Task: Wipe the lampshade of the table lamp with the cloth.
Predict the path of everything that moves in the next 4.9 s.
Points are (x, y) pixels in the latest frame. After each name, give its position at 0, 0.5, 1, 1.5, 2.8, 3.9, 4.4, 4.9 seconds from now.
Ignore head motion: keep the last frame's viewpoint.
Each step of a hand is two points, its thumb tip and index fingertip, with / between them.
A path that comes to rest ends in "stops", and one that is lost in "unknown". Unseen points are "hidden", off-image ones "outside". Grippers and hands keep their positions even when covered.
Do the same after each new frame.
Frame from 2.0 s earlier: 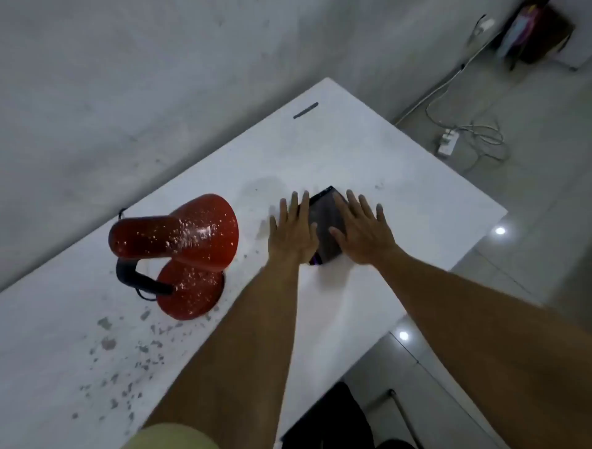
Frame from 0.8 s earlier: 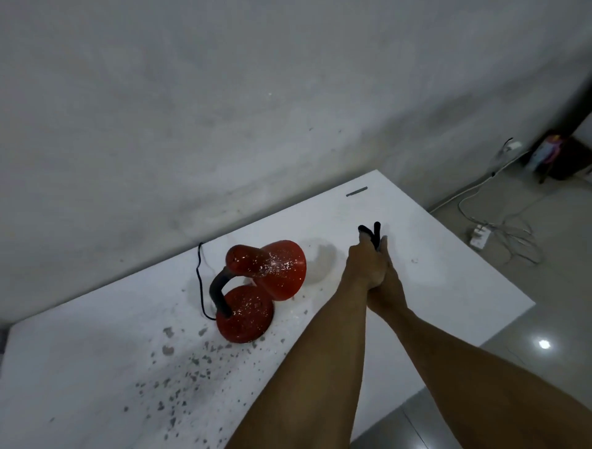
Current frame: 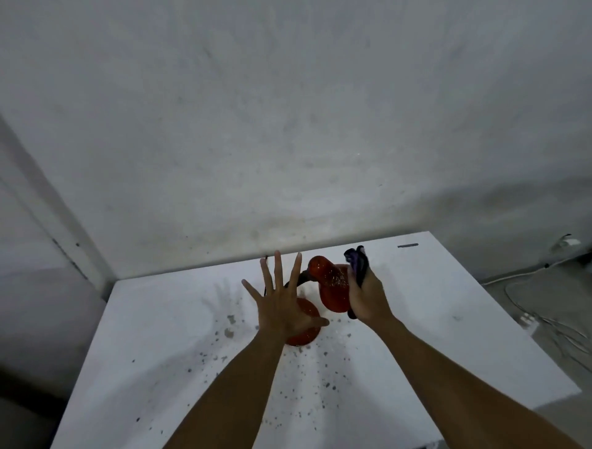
dark grey folded cloth: (356, 270) (350, 270) (334, 265) (337, 272) (344, 271) (339, 259) (296, 243) (298, 249)
red gooseneck table lamp: (326, 292) (311, 296) (312, 296) (315, 294) (322, 296) (306, 281) (288, 273) (282, 278)
left hand: (332, 315)/(295, 257) (306, 286)/(307, 269) (304, 281)/(305, 268) (311, 284)/(313, 275) (321, 284)/(317, 283) (296, 268)/(299, 263) (274, 277)/(273, 249) (263, 274)/(263, 259)
right hand: (346, 262)/(355, 254) (316, 276)/(336, 251) (304, 281)/(306, 251) (319, 292)/(324, 260) (338, 274)/(337, 257) (319, 270)/(330, 248) (294, 247)/(301, 229) (281, 266)/(280, 242)

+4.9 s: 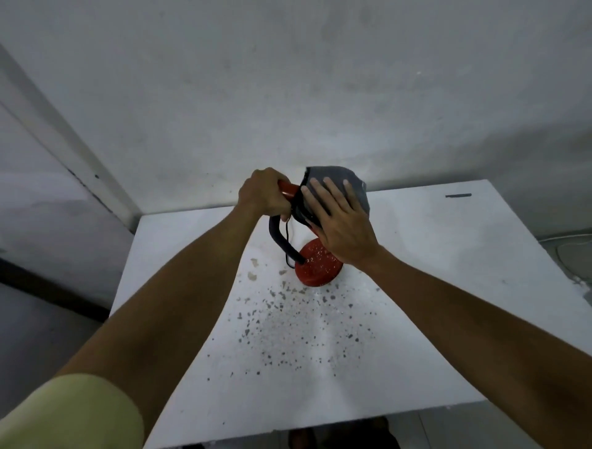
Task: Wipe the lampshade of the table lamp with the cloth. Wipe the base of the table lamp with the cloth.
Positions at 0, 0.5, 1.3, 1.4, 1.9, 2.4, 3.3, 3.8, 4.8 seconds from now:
dark grey folded cloth: (331, 194) (300, 188) (337, 192) (330, 186) (332, 205) (338, 209) (373, 214) (383, 218) (378, 252)
red gooseneck table lamp: (310, 227) (306, 223) (312, 222) (312, 221) (302, 236) (306, 234) (330, 233) (358, 243) (355, 242)
left hand: (289, 221)/(289, 204) (284, 222)/(279, 205) (282, 221)/(294, 199) (280, 220)/(294, 199) (286, 209)/(285, 200) (295, 204)/(305, 197) (332, 239)/(344, 202) (357, 273)/(350, 197) (348, 235)/(340, 237)
right hand: (310, 213)/(310, 185) (296, 188)/(299, 183) (330, 177)/(327, 196) (326, 177)/(330, 197) (311, 231)/(304, 205) (339, 247)/(311, 222) (344, 235)/(355, 196) (356, 229)/(375, 196) (350, 262)/(385, 236)

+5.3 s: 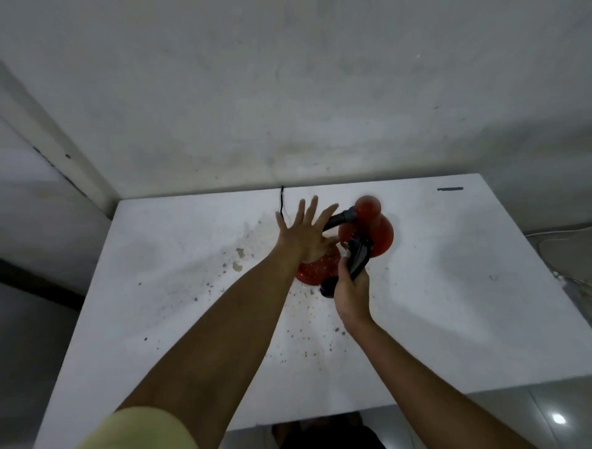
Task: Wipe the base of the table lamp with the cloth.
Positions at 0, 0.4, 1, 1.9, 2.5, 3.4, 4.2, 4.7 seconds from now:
dark grey folded cloth: (352, 260) (353, 273) (315, 276) (319, 278) (321, 267) (327, 269) (331, 270) (322, 264)
left hand: (337, 236)/(333, 205) (331, 253)/(314, 213) (309, 234)/(313, 223) (308, 239)/(312, 230) stops
right hand: (342, 253)/(344, 250) (354, 256)/(348, 257) (296, 299)/(313, 255) (300, 293)/(319, 257) (305, 293)/(314, 249) (307, 295)/(319, 250) (313, 292)/(322, 252) (298, 282)/(311, 245)

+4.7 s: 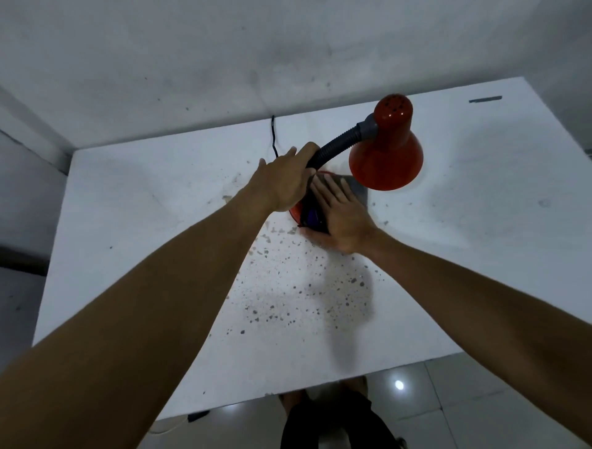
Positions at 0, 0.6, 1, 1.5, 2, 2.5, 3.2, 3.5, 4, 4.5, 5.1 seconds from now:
dark grey folded cloth: (330, 203) (316, 221) (323, 221) (334, 194) (322, 235) (296, 217) (332, 187) (327, 172) (332, 191) (316, 227) (333, 191)
right hand: (301, 228)/(314, 181) (300, 255)/(288, 219) (304, 252)/(298, 213) (321, 193)/(322, 165) (309, 258)/(300, 224) (283, 236)/(276, 213) (334, 196)/(338, 170) (320, 169)/(319, 166) (328, 201)/(331, 172) (291, 246)/(313, 213) (328, 200)/(339, 172)

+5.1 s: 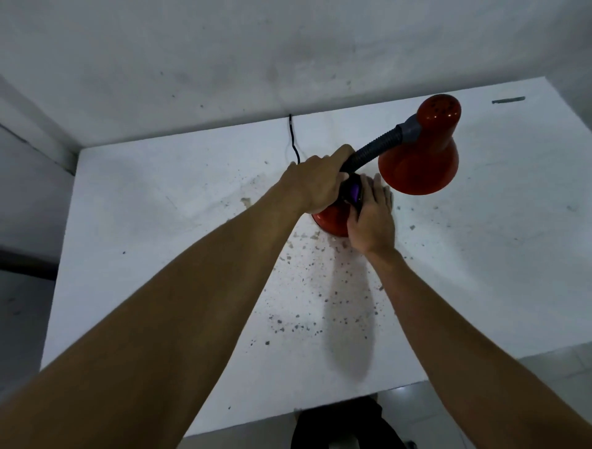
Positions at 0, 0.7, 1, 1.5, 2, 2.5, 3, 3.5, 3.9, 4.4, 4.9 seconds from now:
dark grey folded cloth: (357, 193) (367, 200) (361, 179) (368, 141) (356, 171) (351, 212) (378, 216) (376, 216) (369, 215) (368, 217) (378, 213)
red gooseneck table lamp: (388, 167) (392, 164) (403, 162) (410, 165) (411, 167) (390, 167) (392, 167) stops
left hand: (343, 171)/(346, 162) (347, 170)/(351, 159) (344, 173)/(345, 155) (333, 174)/(335, 171) (299, 186)/(317, 180) (361, 159)/(356, 151) (378, 172)/(353, 149) (373, 225)/(344, 144) (371, 215)/(347, 146) (383, 163)/(365, 163) (384, 165)/(366, 168)
right hand: (352, 203)/(364, 175) (363, 194)/(357, 197) (371, 156)/(358, 160) (347, 183)/(360, 129) (348, 203)/(332, 165) (332, 228)/(318, 204) (378, 242)/(355, 210) (360, 238)/(358, 200) (343, 235)/(347, 196) (338, 232)/(343, 194) (337, 211)/(349, 179)

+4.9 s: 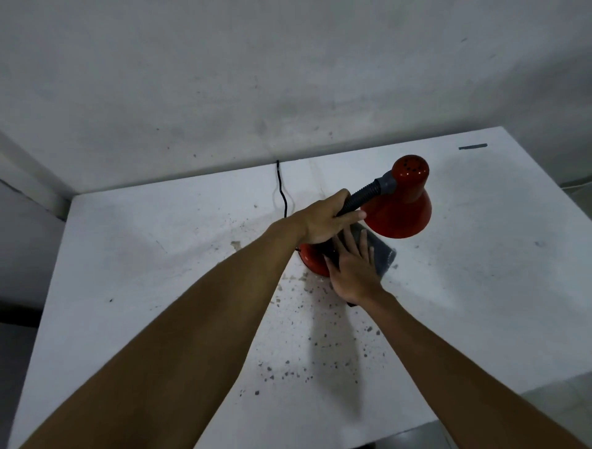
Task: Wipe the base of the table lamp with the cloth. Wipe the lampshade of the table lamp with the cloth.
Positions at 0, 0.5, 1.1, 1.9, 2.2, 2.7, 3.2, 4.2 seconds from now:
dark grey folded cloth: (363, 255) (356, 255) (347, 260) (343, 258) (350, 266) (461, 217) (379, 179) (398, 173)
left hand: (364, 213)/(348, 215) (363, 212)/(349, 214) (363, 213)/(347, 214) (362, 214)/(348, 214) (363, 214)/(351, 214) (380, 200)/(363, 198) (371, 197)/(372, 194) (381, 195)/(372, 194)
right hand: (324, 253)/(333, 222) (324, 251)/(327, 228) (301, 264)/(337, 230) (314, 261)/(343, 227) (319, 271)/(336, 238) (443, 222)/(482, 188) (366, 174)/(381, 152) (399, 143)/(388, 154)

